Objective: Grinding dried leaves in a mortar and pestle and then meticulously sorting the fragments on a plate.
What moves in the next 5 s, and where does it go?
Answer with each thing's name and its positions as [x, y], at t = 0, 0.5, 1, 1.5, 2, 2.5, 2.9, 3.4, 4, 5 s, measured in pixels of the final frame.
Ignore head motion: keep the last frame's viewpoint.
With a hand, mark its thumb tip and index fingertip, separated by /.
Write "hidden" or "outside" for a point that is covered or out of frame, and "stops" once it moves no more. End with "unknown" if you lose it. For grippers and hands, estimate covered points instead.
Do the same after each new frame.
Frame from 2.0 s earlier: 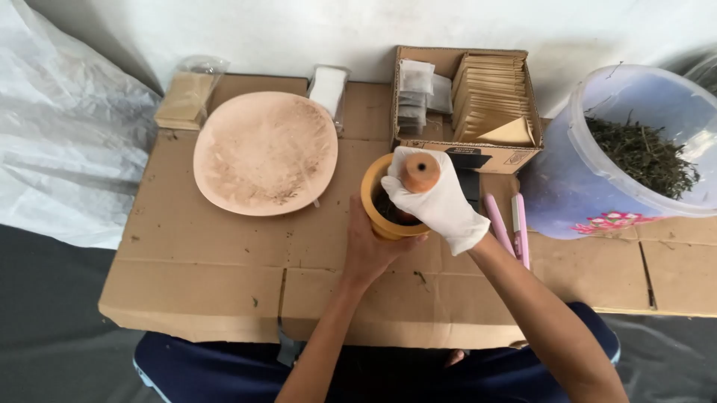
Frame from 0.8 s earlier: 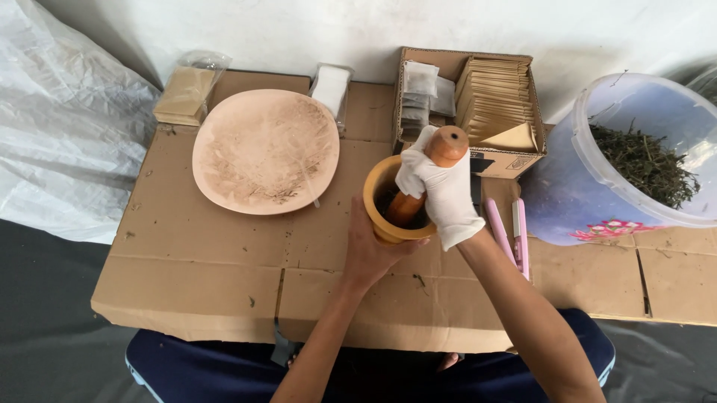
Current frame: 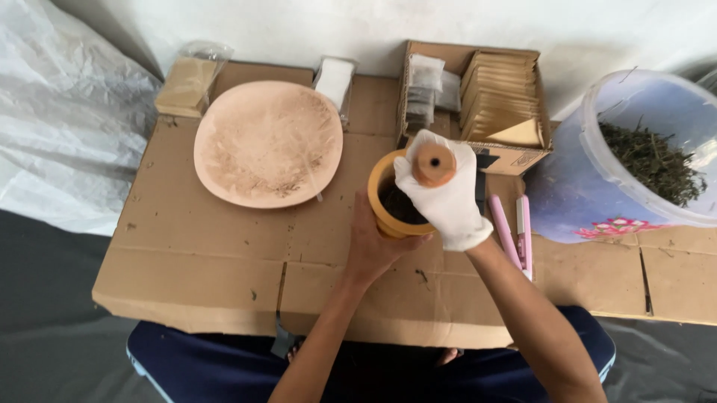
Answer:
wooden pestle: [426, 177] [394, 172] [398, 179] [416, 174] [437, 171] [567, 184] [499, 212] [445, 253] [428, 265] [428, 265]
yellow wooden mortar: [403, 197] [411, 199] [410, 203] [407, 203] [408, 201] [411, 200] [374, 195] [381, 198] [387, 198] [393, 205]
clump of crushed dried leaves: [398, 203] [398, 203] [398, 203] [398, 203] [398, 203] [408, 209] [377, 202] [380, 207] [382, 207] [375, 220]
left hand: [434, 239]/[391, 181] [426, 239]/[386, 181] [436, 245]/[390, 183] [437, 246]/[391, 186] [434, 246]/[390, 185] [431, 242]/[389, 186] [410, 229]/[351, 180] [415, 233]/[352, 179] [410, 235]/[356, 181] [421, 245]/[359, 179]
right hand: [399, 165]/[412, 170] [354, 169]/[388, 181] [366, 185]/[404, 184] [377, 173]/[400, 180] [420, 137]/[435, 149] [614, 129]/[591, 173] [518, 200]/[517, 198] [416, 280]/[439, 249] [437, 316]/[427, 250] [388, 224]/[378, 192]

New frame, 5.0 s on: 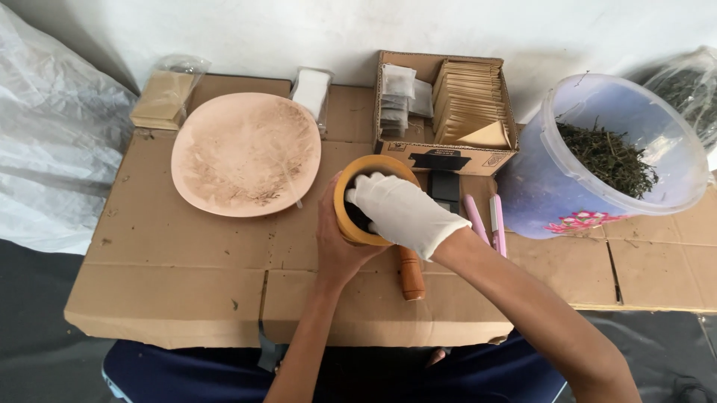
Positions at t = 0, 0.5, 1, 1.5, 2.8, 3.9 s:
clump of crushed dried leaves: [357, 216] [356, 215] [357, 214] [359, 214] [373, 160] [257, 149]
left hand: [402, 238]/[341, 177] [401, 236]/[342, 173] [404, 239]/[345, 174] [404, 241]/[347, 175] [397, 233]/[340, 171] [386, 227]/[331, 174]
right hand: [370, 222]/[361, 191] [373, 217]/[357, 202] [373, 212]/[359, 205] [374, 203]/[370, 187] [360, 170]/[349, 141] [253, 151]/[263, 134]

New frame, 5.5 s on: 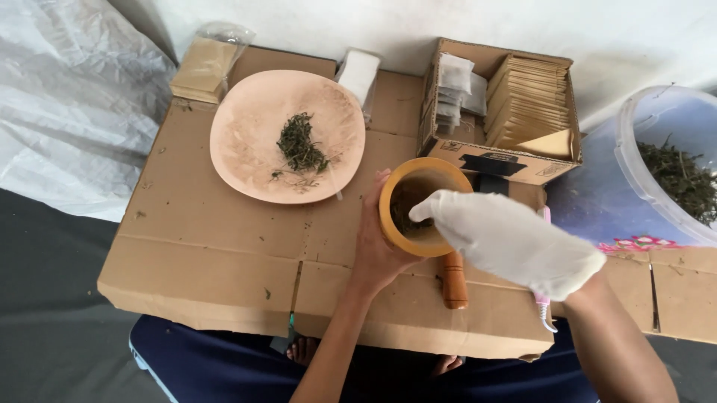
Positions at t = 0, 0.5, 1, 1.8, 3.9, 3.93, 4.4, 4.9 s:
yellow wooden mortar: [425, 208] [434, 220] [439, 224] [434, 219] [441, 223] stops
left hand: [438, 252]/[390, 179] [452, 257]/[403, 179] [455, 261]/[410, 183] [452, 259]/[404, 182] [456, 259]/[410, 185] stops
right hand: [443, 229]/[419, 214] [498, 195]/[438, 224] [430, 239]/[423, 227] [418, 235]/[415, 202] [440, 246]/[414, 207] [435, 244]/[411, 209] [459, 238]/[432, 212] [426, 230]/[412, 214]

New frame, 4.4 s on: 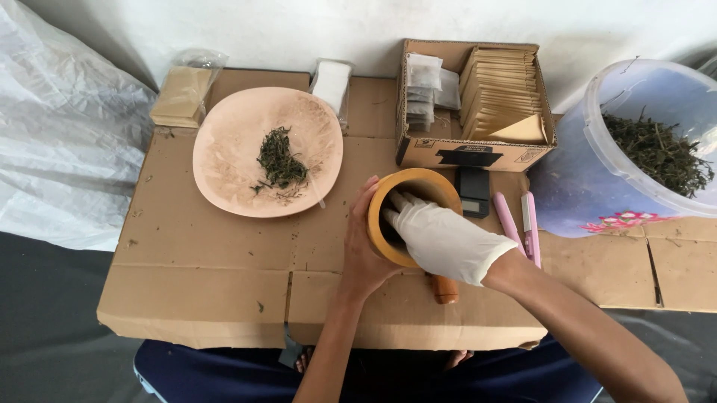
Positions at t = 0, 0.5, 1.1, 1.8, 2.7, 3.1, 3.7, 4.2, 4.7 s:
yellow wooden mortar: [414, 218] [415, 219] [413, 217] [407, 208] [390, 187] stops
pale pink plate: [268, 152] [268, 152] [268, 152] [268, 152] [268, 152] [268, 152] [264, 169] [269, 222] [269, 220]
left hand: [434, 253]/[380, 184] [436, 256]/[381, 184] [434, 254]/[380, 181] [427, 245]/[369, 178] [415, 231]/[353, 169] [265, 188]/[223, 162] [229, 206]/[192, 182] [240, 273]/[196, 244] [278, 235]/[271, 220]
right hand: [440, 232]/[411, 208] [411, 227]/[396, 212] [406, 214]/[396, 200] [365, 166]/[367, 159] [412, 224]/[405, 194] [386, 263]/[378, 237] [297, 249]/[318, 197] [321, 297]/[331, 241] [316, 247]/[302, 213]

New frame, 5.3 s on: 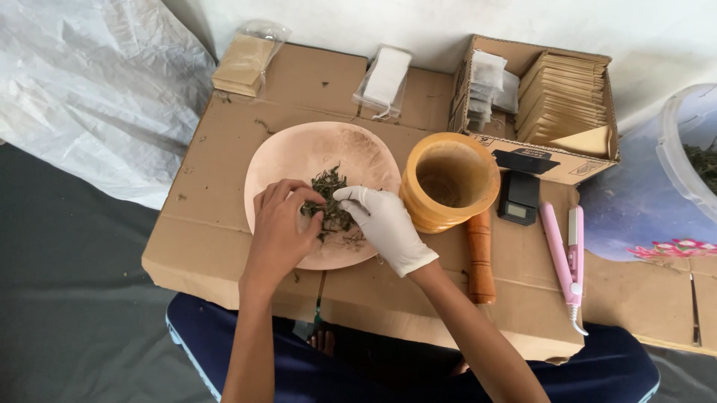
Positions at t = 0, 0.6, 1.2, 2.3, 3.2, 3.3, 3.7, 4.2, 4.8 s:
thin dried stem: hidden hidden hidden hidden [323, 194] [318, 186] [283, 156] [281, 164] [281, 164]
left hand: [324, 214]/[324, 206] [318, 210]/[322, 208] [314, 204]/[315, 206] [323, 205]/[320, 188] [323, 194]/[322, 189] [319, 190]/[317, 185] [276, 160]/[280, 154] [305, 193]/[304, 190] [351, 224]/[348, 220]

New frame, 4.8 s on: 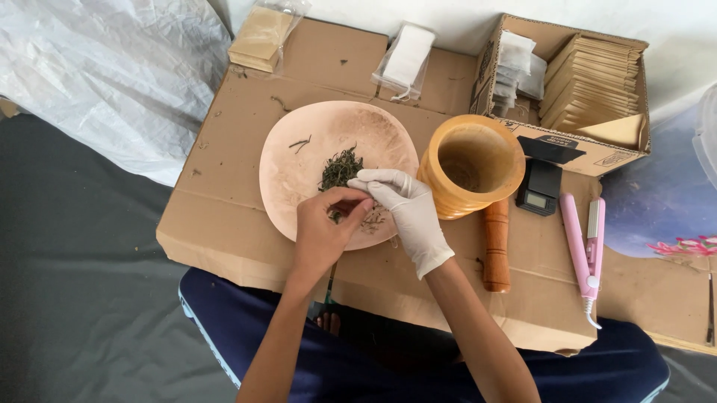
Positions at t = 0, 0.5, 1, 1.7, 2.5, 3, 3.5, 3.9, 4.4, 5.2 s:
long dried stem: hidden hidden hidden [360, 169] [369, 160] [354, 171] [353, 152] [296, 130] stops
left hand: [372, 206]/[369, 202] [336, 207]/[341, 202] [318, 179]/[328, 173] [353, 174]/[352, 169] [348, 179]/[342, 177] [348, 179]/[346, 179] [330, 195]/[324, 197] [327, 195]/[327, 186] [324, 181]/[328, 179] [332, 176]/[344, 163]
right hand: [371, 186]/[362, 174] [372, 192]/[360, 176] [345, 187]/[356, 175] [362, 170]/[363, 165] [380, 165]/[379, 159] [363, 175]/[362, 171] [355, 156]/[355, 149] [309, 135]/[309, 124] [339, 141]/[326, 130] [364, 170]/[361, 162]

